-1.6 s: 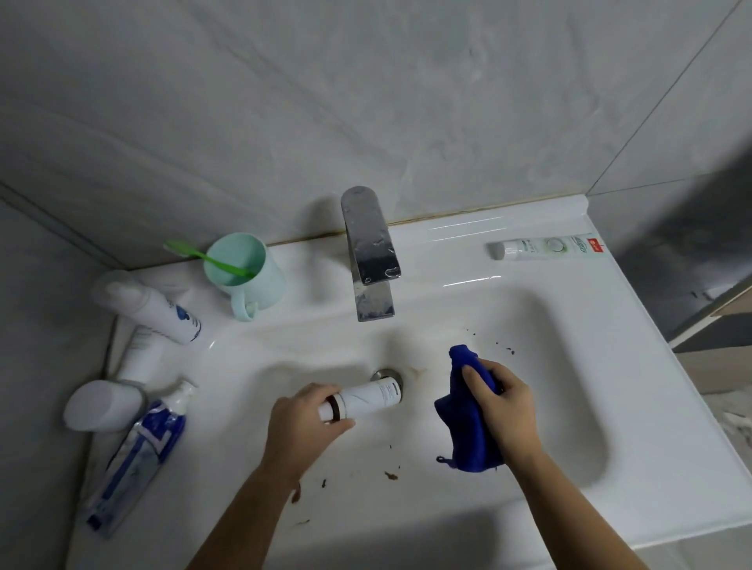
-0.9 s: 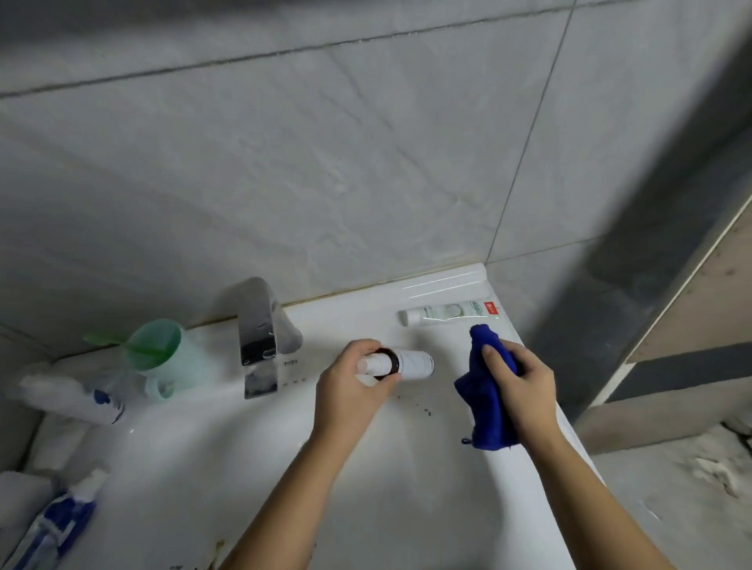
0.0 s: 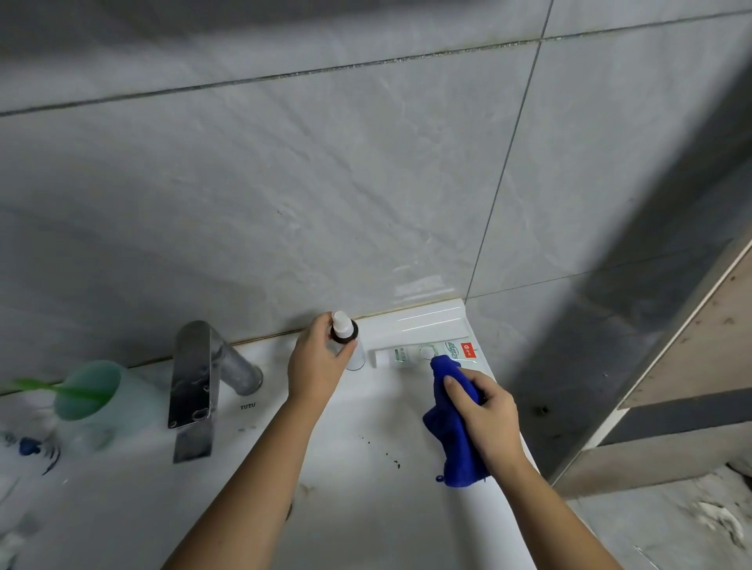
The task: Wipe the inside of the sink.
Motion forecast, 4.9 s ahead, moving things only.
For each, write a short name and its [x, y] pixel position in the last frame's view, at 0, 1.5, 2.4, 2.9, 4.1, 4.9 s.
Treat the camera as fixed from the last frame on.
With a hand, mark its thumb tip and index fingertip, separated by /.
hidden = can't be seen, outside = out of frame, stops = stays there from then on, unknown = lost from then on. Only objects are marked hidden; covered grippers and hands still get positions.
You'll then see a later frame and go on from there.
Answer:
white spray bottle with dark collar: [349, 344] [333, 365] [333, 365] [333, 365] hidden hidden
blue cleaning cloth: [454, 425] outside outside outside outside outside
left hand: [352, 340]/[338, 320] outside outside outside outside outside
right hand: [448, 378]/[443, 377] outside outside/[332, 566] outside outside/[216, 565] outside

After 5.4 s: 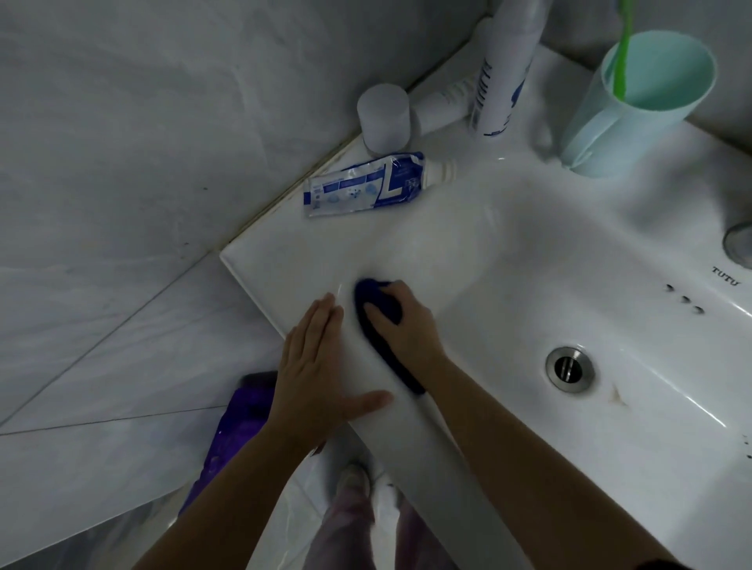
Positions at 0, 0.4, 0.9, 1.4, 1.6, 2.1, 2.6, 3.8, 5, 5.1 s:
blue cleaning cloth: [377, 333] [370, 326] [395, 364] [475, 441] [517, 433] [487, 410] [391, 353] [457, 401] outside outside
left hand: [393, 376]/[336, 309] [394, 379]/[333, 304] [396, 382]/[331, 304] [394, 385]/[331, 303] [395, 385]/[331, 303] [396, 384]/[331, 306] [396, 391]/[331, 297] [394, 384]/[333, 304] [506, 528]/[479, 480] [505, 526]/[477, 482]
right hand: [365, 308]/[369, 296] [358, 308]/[361, 296] [379, 343]/[370, 325] [455, 416]/[443, 398] [509, 401]/[504, 381] [475, 379]/[473, 363] [376, 325]/[381, 320] [446, 369]/[448, 354] [602, 543]/[609, 529] outside/[590, 556]

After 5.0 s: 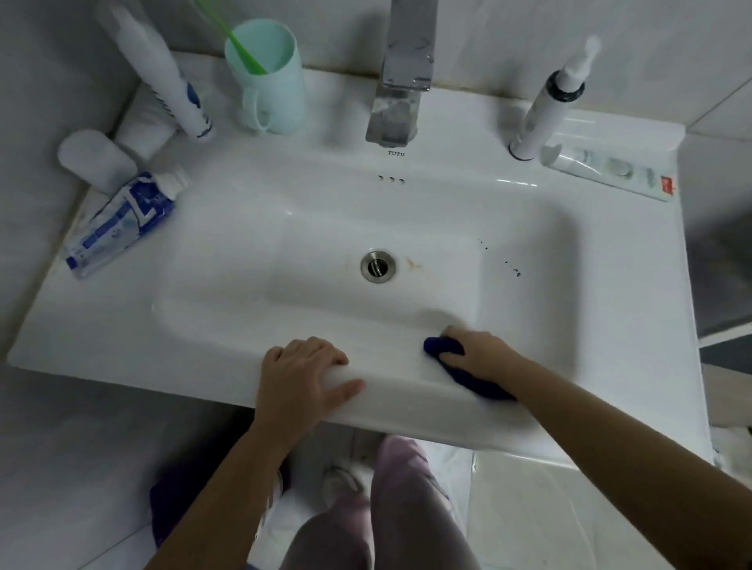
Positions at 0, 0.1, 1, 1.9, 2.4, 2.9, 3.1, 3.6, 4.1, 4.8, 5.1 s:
blue cleaning cloth: [462, 371] [476, 393] [317, 279] [231, 262] [229, 231] [226, 261] [223, 279] [297, 234] [297, 251] [350, 243] [322, 297]
left hand: [362, 379]/[341, 368] [361, 378]/[340, 371] [179, 279]/[168, 246] [182, 274]/[167, 244] [185, 274]/[167, 244] [186, 273]/[166, 244] [182, 272]/[165, 246] [188, 277]/[164, 245] stops
right hand: [439, 350]/[443, 341] [438, 369]/[435, 362] [303, 273]/[306, 261] [216, 246]/[221, 229] [219, 210]/[228, 196] [213, 256]/[220, 240] [217, 284]/[214, 268] [284, 227]/[292, 219] [287, 250]/[293, 239] [341, 236]/[353, 229] [308, 298]/[311, 287]

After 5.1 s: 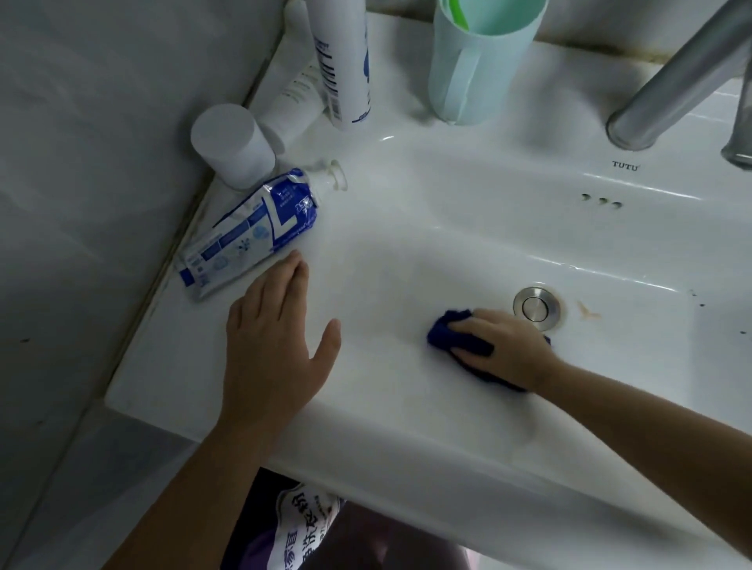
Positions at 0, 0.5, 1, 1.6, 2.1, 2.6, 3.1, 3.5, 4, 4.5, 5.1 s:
blue cleaning cloth: [468, 344] [436, 310] [522, 418] [594, 341] [566, 357] [509, 281] [435, 286] [455, 259] [544, 407] outside [621, 357]
left hand: [332, 316]/[299, 267] [328, 315]/[300, 264] [399, 324]/[378, 274] [472, 355]/[446, 294] [480, 347]/[443, 297] [397, 339]/[370, 293] [330, 359]/[307, 302] [328, 357]/[307, 300] [464, 343]/[440, 287] [535, 371]/[520, 294] [530, 359]/[489, 308]
right hand: [452, 344]/[450, 326] [422, 303]/[428, 289] [502, 399]/[496, 378] [579, 335]/[599, 314] [556, 353]/[559, 321] [499, 275]/[520, 256] [417, 289]/[437, 262] [438, 262]/[461, 237] [520, 401]/[512, 354] outside [615, 348]/[631, 326]

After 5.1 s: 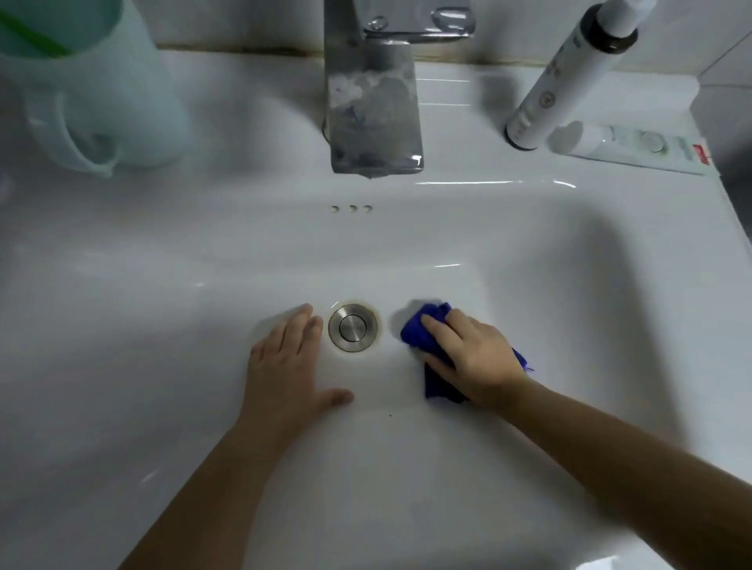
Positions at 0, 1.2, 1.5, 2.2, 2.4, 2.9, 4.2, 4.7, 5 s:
blue cleaning cloth: [439, 347] [353, 329] [533, 220] [331, 246] [444, 221] [466, 201] [241, 270] [177, 379] [81, 391]
left hand: [355, 389]/[313, 341] [337, 388]/[303, 313] [322, 411]/[284, 333] [329, 382]/[272, 325] [323, 390]/[275, 331] [312, 384]/[273, 309] [62, 506]/outside stops
right hand: [431, 340]/[440, 312] [344, 328]/[343, 303] [528, 209]/[569, 196] [329, 246]/[345, 215] [445, 210]/[469, 188] [477, 162]/[491, 143] [224, 265]/[246, 227] [157, 379]/[152, 337] [64, 381]/[68, 332]

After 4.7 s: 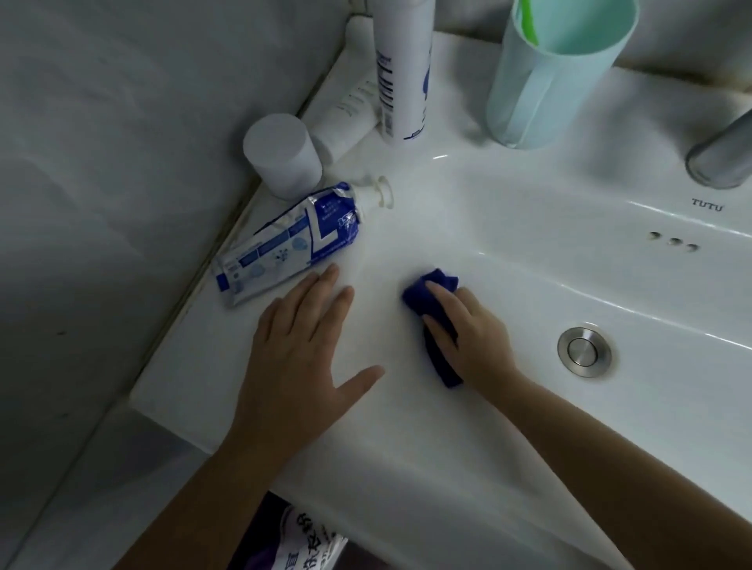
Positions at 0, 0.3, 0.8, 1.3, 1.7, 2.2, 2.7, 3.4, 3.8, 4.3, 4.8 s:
blue cleaning cloth: [436, 317] [387, 293] [731, 480] [683, 475] [577, 491] [503, 449] outside outside outside outside hidden
left hand: [377, 359]/[342, 292] [380, 361]/[346, 290] [512, 406]/[488, 327] [502, 407]/[490, 334] [531, 407]/[496, 325] [415, 462]/[367, 412] outside/[511, 502] outside outside outside outside
right hand: [427, 310]/[430, 277] [388, 280]/[398, 248] [715, 442]/[708, 400] [666, 465]/[663, 419] [555, 460]/[544, 428] [482, 418]/[476, 393] outside/[661, 545] outside outside outside outside

